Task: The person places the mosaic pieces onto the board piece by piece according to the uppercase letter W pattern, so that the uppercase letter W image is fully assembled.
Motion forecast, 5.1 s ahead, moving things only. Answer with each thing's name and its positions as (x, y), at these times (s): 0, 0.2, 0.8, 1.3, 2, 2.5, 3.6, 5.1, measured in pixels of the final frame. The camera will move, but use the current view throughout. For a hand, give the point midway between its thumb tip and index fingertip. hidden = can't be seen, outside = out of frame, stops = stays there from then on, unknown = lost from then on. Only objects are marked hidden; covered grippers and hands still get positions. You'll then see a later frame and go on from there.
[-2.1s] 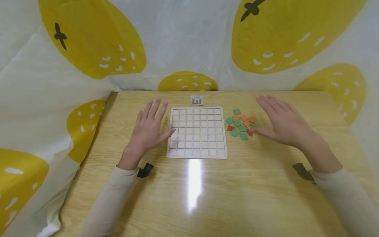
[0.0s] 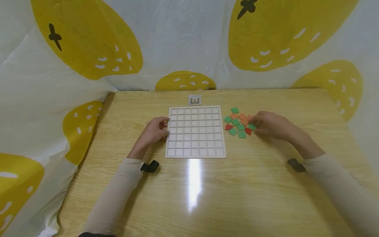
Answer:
green square mosaic tile: (252, 126) (252, 126) (252, 127) (252, 127) (253, 126) (254, 126) (248, 120) (225, 119)
right hand: (257, 128) (256, 129) (257, 129) (258, 129) (259, 129) (259, 129) (254, 122) (231, 119)

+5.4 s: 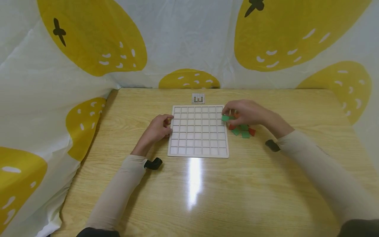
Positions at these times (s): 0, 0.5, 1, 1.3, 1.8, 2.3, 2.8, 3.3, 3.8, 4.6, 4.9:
green square mosaic tile: (225, 118) (219, 121) (215, 121) stops
right hand: (230, 120) (223, 122) (220, 122) (219, 122) (218, 122) (221, 120) (235, 116) (245, 118) (251, 118) stops

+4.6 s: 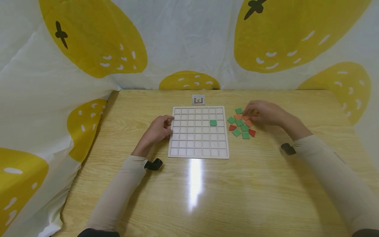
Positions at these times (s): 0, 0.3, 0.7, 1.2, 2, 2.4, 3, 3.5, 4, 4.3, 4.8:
orange square mosaic tile: (246, 117) (246, 117) (246, 117) (247, 117) (247, 116) (247, 115) (246, 114) (239, 116) (234, 117) (231, 118) (226, 121)
right hand: (252, 118) (252, 118) (252, 118) (252, 118) (252, 118) (253, 117) (252, 116) (243, 117) (239, 119) (235, 120) (230, 122)

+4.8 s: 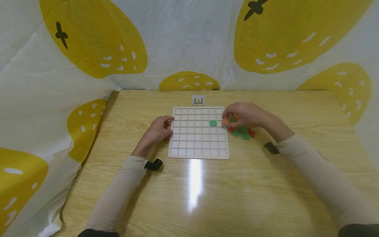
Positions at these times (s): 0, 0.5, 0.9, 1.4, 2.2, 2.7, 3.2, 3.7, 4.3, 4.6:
orange square mosaic tile: (226, 122) (222, 124) (219, 125) (217, 127) (214, 129) stops
right hand: (230, 123) (226, 125) (223, 126) (222, 127) (219, 130) (219, 131) (223, 130) (233, 127) (237, 123) (236, 123)

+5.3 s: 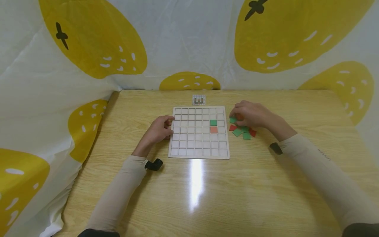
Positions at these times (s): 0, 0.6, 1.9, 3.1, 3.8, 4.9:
green square mosaic tile: (233, 120) (233, 121) (234, 120) (230, 124) (226, 127) (217, 135)
right hand: (238, 121) (239, 123) (240, 122) (235, 126) (231, 129) (222, 136)

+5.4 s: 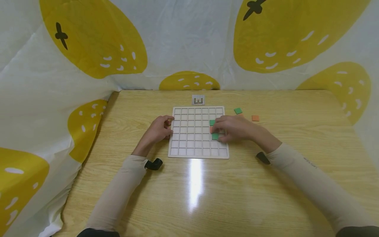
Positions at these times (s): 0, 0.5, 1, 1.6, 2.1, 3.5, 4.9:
red mosaic tile: (232, 128) (232, 128) (232, 128) (232, 128) (232, 128) (231, 127) (217, 140)
right hand: (220, 136) (220, 136) (224, 135) (234, 132) (236, 130) (236, 130) (222, 142)

